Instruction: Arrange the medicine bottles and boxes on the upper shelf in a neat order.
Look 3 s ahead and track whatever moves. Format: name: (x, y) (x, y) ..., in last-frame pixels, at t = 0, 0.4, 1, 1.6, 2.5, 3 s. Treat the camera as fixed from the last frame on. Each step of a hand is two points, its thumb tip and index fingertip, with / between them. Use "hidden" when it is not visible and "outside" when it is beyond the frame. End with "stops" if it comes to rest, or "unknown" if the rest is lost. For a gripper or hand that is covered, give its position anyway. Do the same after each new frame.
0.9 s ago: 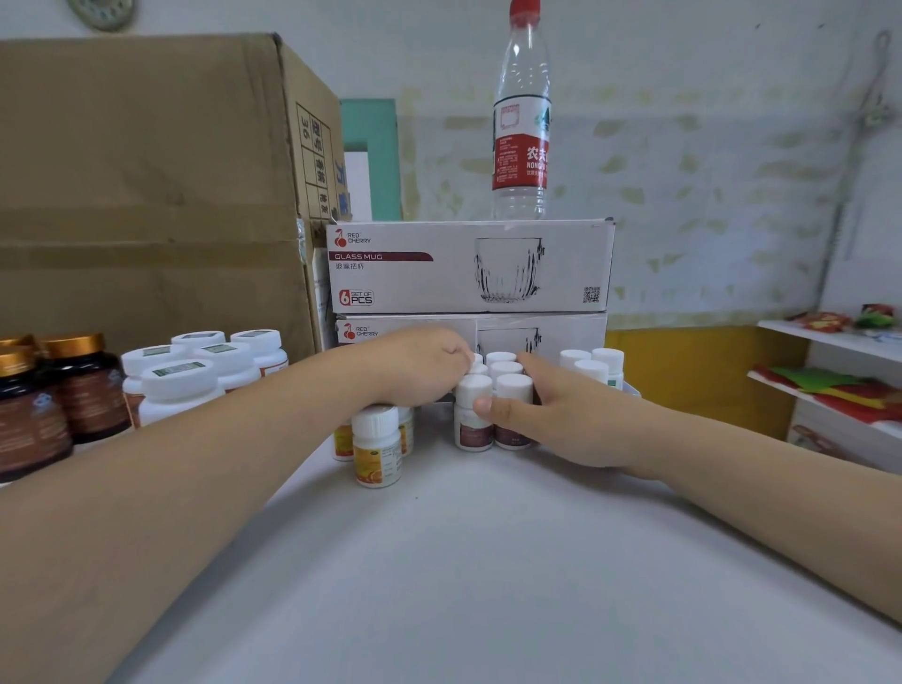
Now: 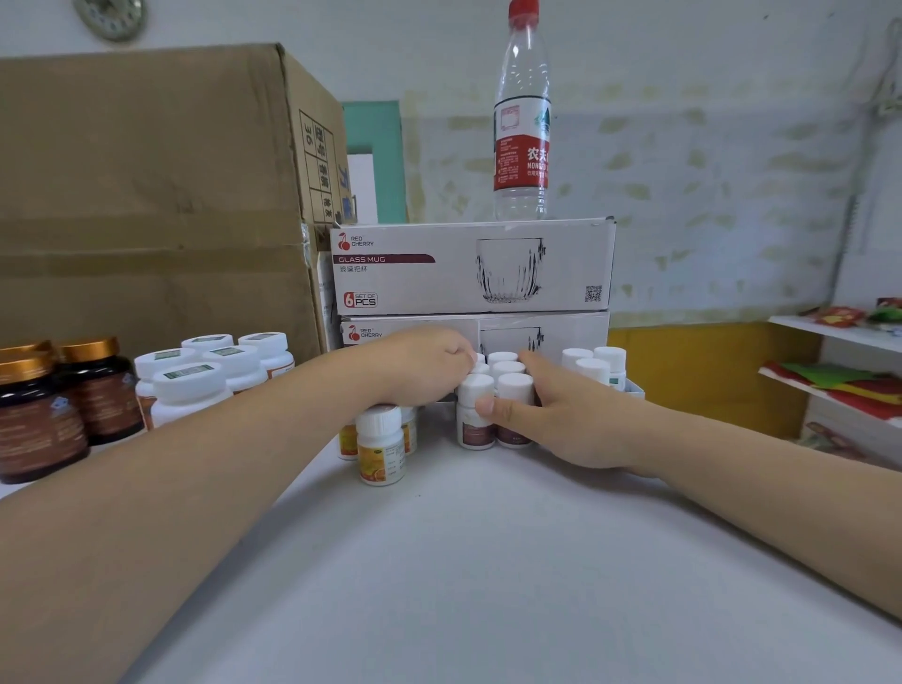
white bottle with green label: (592, 374) (592, 374) (592, 374) (592, 374) (594, 390) (593, 392)
left hand: (470, 351)/(453, 382) (472, 352)/(459, 381) (467, 343)/(453, 375) (561, 313)/(548, 317) (599, 390)/(559, 378) (603, 387)/(559, 377)
right hand: (479, 393)/(500, 380) (483, 389)/(506, 383) (471, 383)/(496, 333) (672, 357)/(640, 324) (609, 388)/(600, 379) (610, 389)/(602, 381)

